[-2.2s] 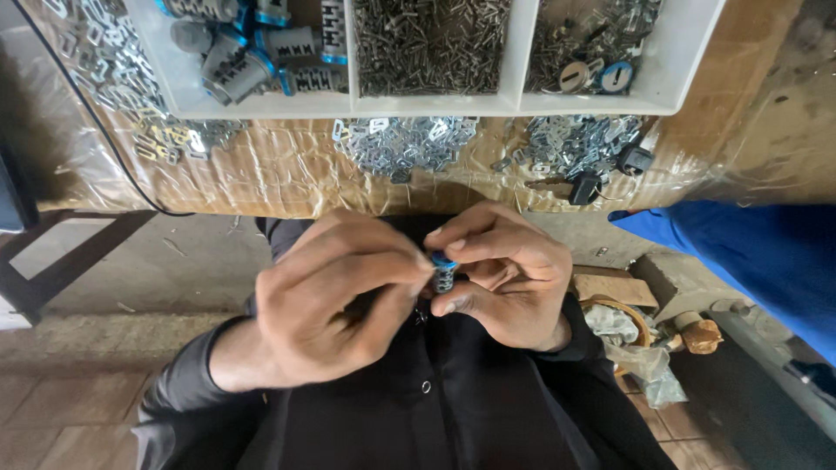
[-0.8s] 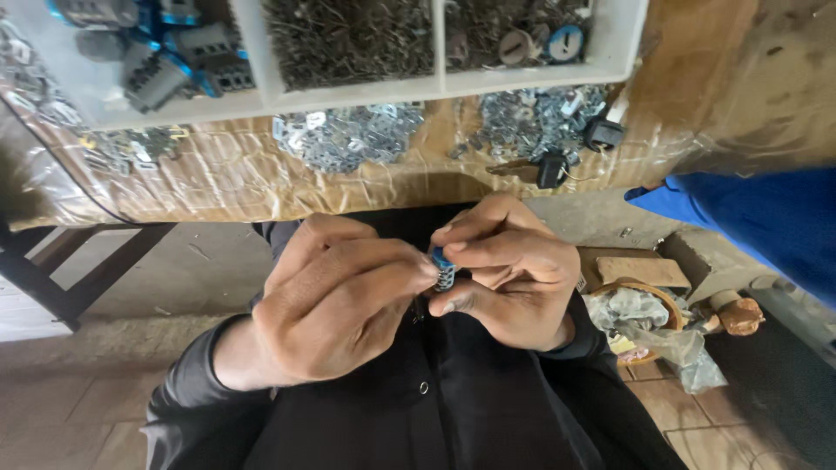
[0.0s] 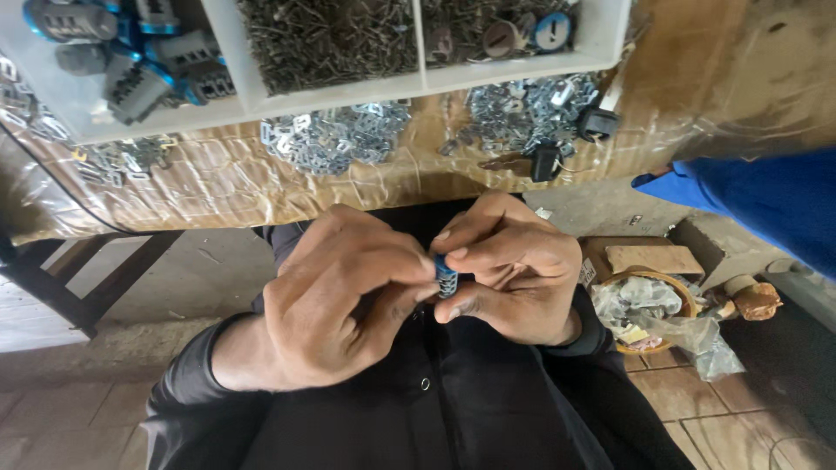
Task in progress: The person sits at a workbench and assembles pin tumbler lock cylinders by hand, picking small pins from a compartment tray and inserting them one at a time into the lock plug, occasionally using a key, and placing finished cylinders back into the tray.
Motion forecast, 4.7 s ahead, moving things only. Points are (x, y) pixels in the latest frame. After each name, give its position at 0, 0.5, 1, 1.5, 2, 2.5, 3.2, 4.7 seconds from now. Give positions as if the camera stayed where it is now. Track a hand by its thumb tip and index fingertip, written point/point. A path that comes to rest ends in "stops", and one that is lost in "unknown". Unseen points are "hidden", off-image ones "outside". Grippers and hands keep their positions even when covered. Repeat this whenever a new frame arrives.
grey lock plug with blue cap: (447, 277) (472, 277) (472, 285) (477, 261) (376, 308) (334, 303) (375, 271) (456, 259)
left hand: (434, 273)/(421, 254) (456, 264)/(449, 245) (412, 221)/(433, 196) (379, 256)/(394, 235) (335, 293)/(326, 282) (251, 208)/(181, 158) (266, 246)/(243, 231) (432, 290)/(434, 267)
right hand: (444, 311)/(459, 256) (470, 302)/(480, 255) (463, 318)/(484, 270) (469, 296)/(490, 239) (384, 325)/(376, 284) (352, 333)/(324, 282) (388, 299)/(376, 237) (455, 292)/(460, 241)

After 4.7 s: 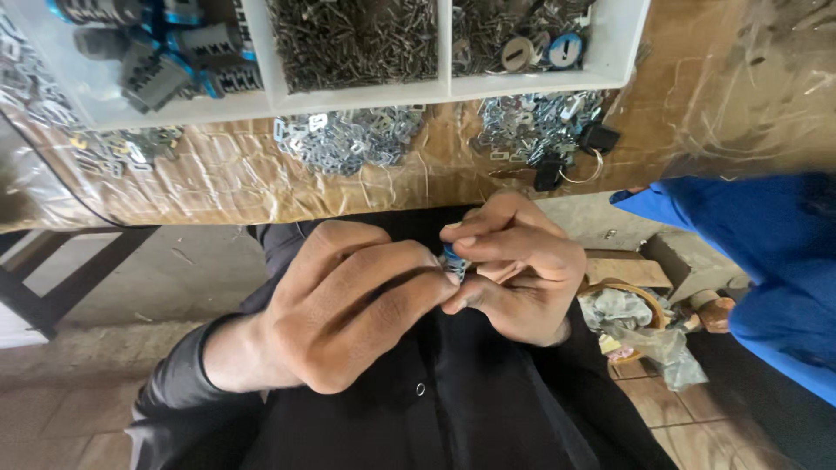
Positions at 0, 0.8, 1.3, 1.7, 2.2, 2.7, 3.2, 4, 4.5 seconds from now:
grey lock plug with blue cap: (455, 264) (496, 272) (430, 254) (443, 292) (583, 232) (347, 277) hidden hidden hidden
pair of black-headed keys on a ring: (575, 159) (575, 159) (575, 159) (575, 159) (342, 217) (250, 298) hidden hidden hidden
left hand: (432, 292)/(438, 269) (410, 232)/(419, 224) (432, 270)/(416, 255) (428, 321)/(437, 243) (418, 220)/(377, 166) (341, 306)/(294, 284) outside (302, 13)/outside outside
right hand: (453, 296)/(460, 246) (489, 301)/(511, 246) (438, 288)/(440, 234) (456, 325)/(453, 276) (590, 240)/(596, 211) (387, 271)/(382, 242) (436, 220)/(469, 85) outside outside

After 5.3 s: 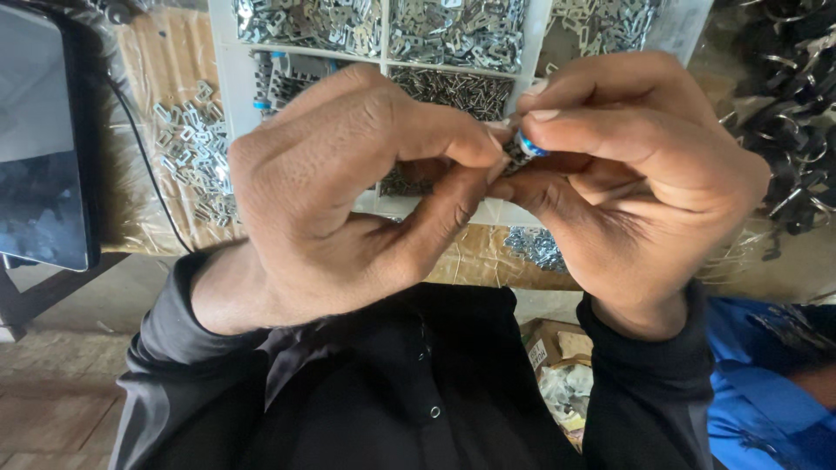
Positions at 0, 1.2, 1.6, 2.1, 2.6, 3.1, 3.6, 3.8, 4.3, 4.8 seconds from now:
grey lock plug with blue cap: (521, 149) (564, 95) (559, 99) (554, 110) (538, 138) (522, 148) (521, 149) (522, 150) (519, 152) (516, 147)
left hand: (482, 150)/(473, 143) (417, 146)/(431, 123) (465, 145)/(460, 139) (466, 132)/(463, 118) (495, 150)/(495, 126) (483, 158)/(461, 126) (481, 161)/(442, 137) (489, 154)/(444, 141) (485, 155)/(442, 130) (482, 160)/(435, 135)
right hand: (500, 182)/(538, 121) (522, 123)/(595, 36) (531, 137)/(600, 59) (526, 141)/(596, 58) (529, 163)/(567, 103) (512, 172)/(539, 133) (504, 161)/(542, 118) (506, 165)/(543, 125) (498, 166)/(540, 126) (511, 169)/(539, 129)

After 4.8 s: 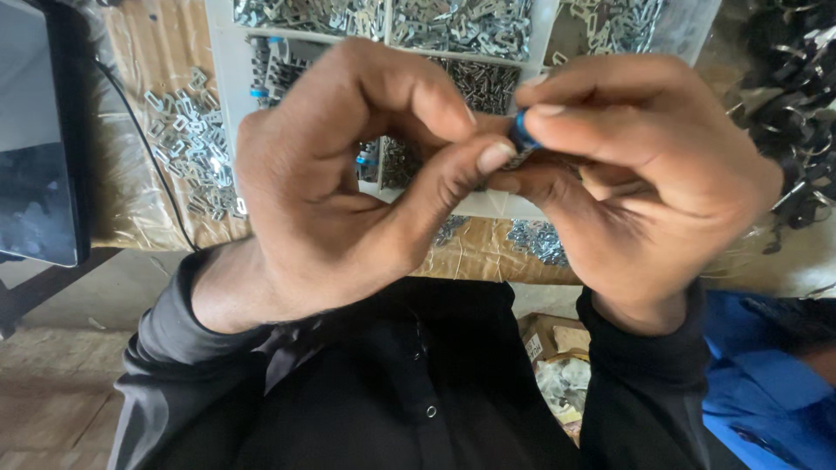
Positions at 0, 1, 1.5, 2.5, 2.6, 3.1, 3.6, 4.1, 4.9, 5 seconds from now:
grey lock plug with blue cap: (521, 137) (576, 87) (553, 107) (528, 135) (530, 140) (537, 152) (529, 169) (582, 90) (533, 207) (544, 219)
left hand: (488, 148)/(440, 122) (511, 112)/(497, 86) (468, 146)/(474, 114) (477, 141)/(447, 116) (485, 139)/(440, 114) (495, 159)/(455, 144) (491, 178)/(474, 153) (461, 136)/(464, 117) (501, 197)/(509, 175) (508, 217)/(514, 189)
right hand: (515, 159)/(545, 118) (523, 152)/(580, 100) (533, 149)/(591, 70) (507, 154)/(557, 85) (501, 173)/(554, 108) (491, 172)/(555, 118) (500, 188)/(552, 138) (539, 140)/(609, 67) (524, 205)/(566, 159) (531, 223)/(566, 178)

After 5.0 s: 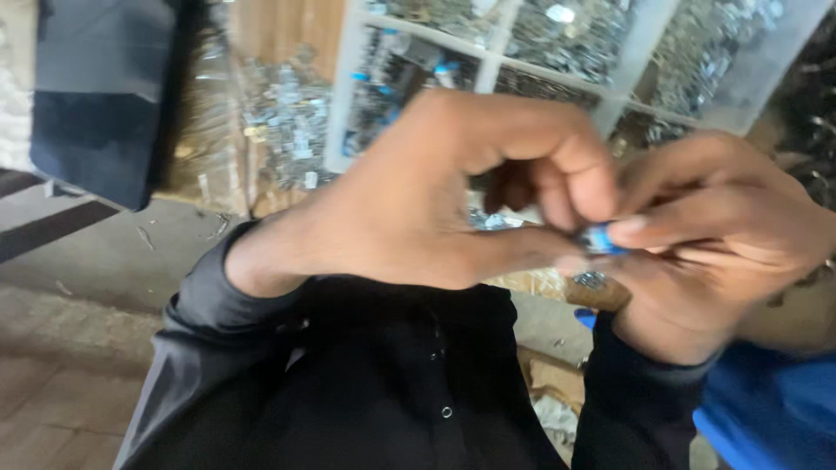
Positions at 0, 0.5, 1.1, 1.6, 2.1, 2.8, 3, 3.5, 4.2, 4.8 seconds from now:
grey lock plug with blue cap: (598, 240) (676, 360) (506, 335) (478, 309) (639, 373) (603, 242) (600, 244) (601, 259) (597, 249) (596, 254)
left hand: (590, 228)/(608, 202) (450, 239)/(455, 205) outside outside (550, 316)/(569, 307) (511, 260)/(531, 253) (518, 265)/(533, 259) (513, 284)/(542, 277) (515, 253)/(535, 254) (516, 267)/(543, 263)
right hand: (582, 243)/(629, 205) (654, 343)/(735, 341) (486, 346)/(516, 331) (459, 325)/(492, 306) (600, 375)/(672, 382) (571, 251)/(629, 237) (567, 256)/(624, 242) (572, 269)/(622, 260) (566, 263)/(622, 246) (565, 266)/(623, 250)

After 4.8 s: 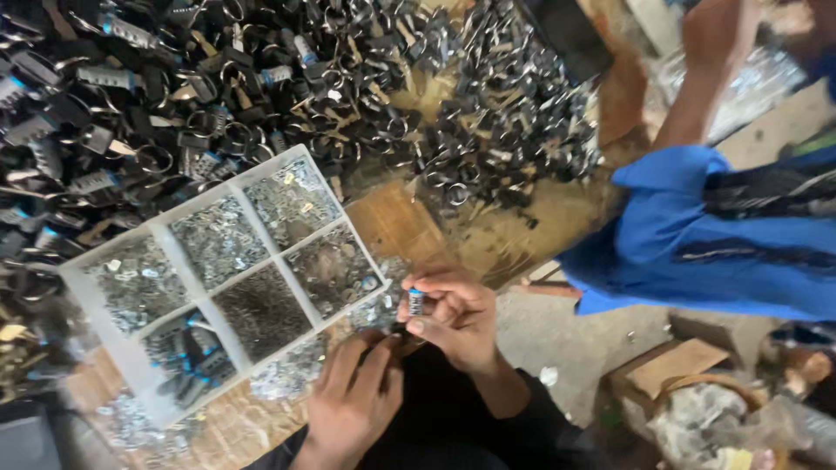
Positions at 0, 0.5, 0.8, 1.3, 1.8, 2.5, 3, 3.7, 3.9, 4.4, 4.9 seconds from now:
grey lock plug with blue cap: (415, 302) (432, 301) (467, 349) (415, 440) (407, 436) outside (378, 442) outside (379, 448) (393, 448) (390, 441)
left hand: (386, 355)/(389, 338) (394, 358)/(393, 338) (351, 414)/(351, 392) (340, 421)/(336, 402) (309, 465)/(302, 429) (280, 437)/(232, 407) outside/(290, 448) outside (337, 448)/(330, 429) (328, 422)/(323, 407) (303, 432)/(299, 424)
right hand: (412, 325)/(421, 286) (430, 324)/(442, 284) (466, 371)/(472, 329) (424, 463)/(413, 424) (421, 459)/(403, 418) outside/(334, 459) outside/(374, 420) outside outside/(372, 432) outside/(389, 432) (395, 467)/(385, 421)

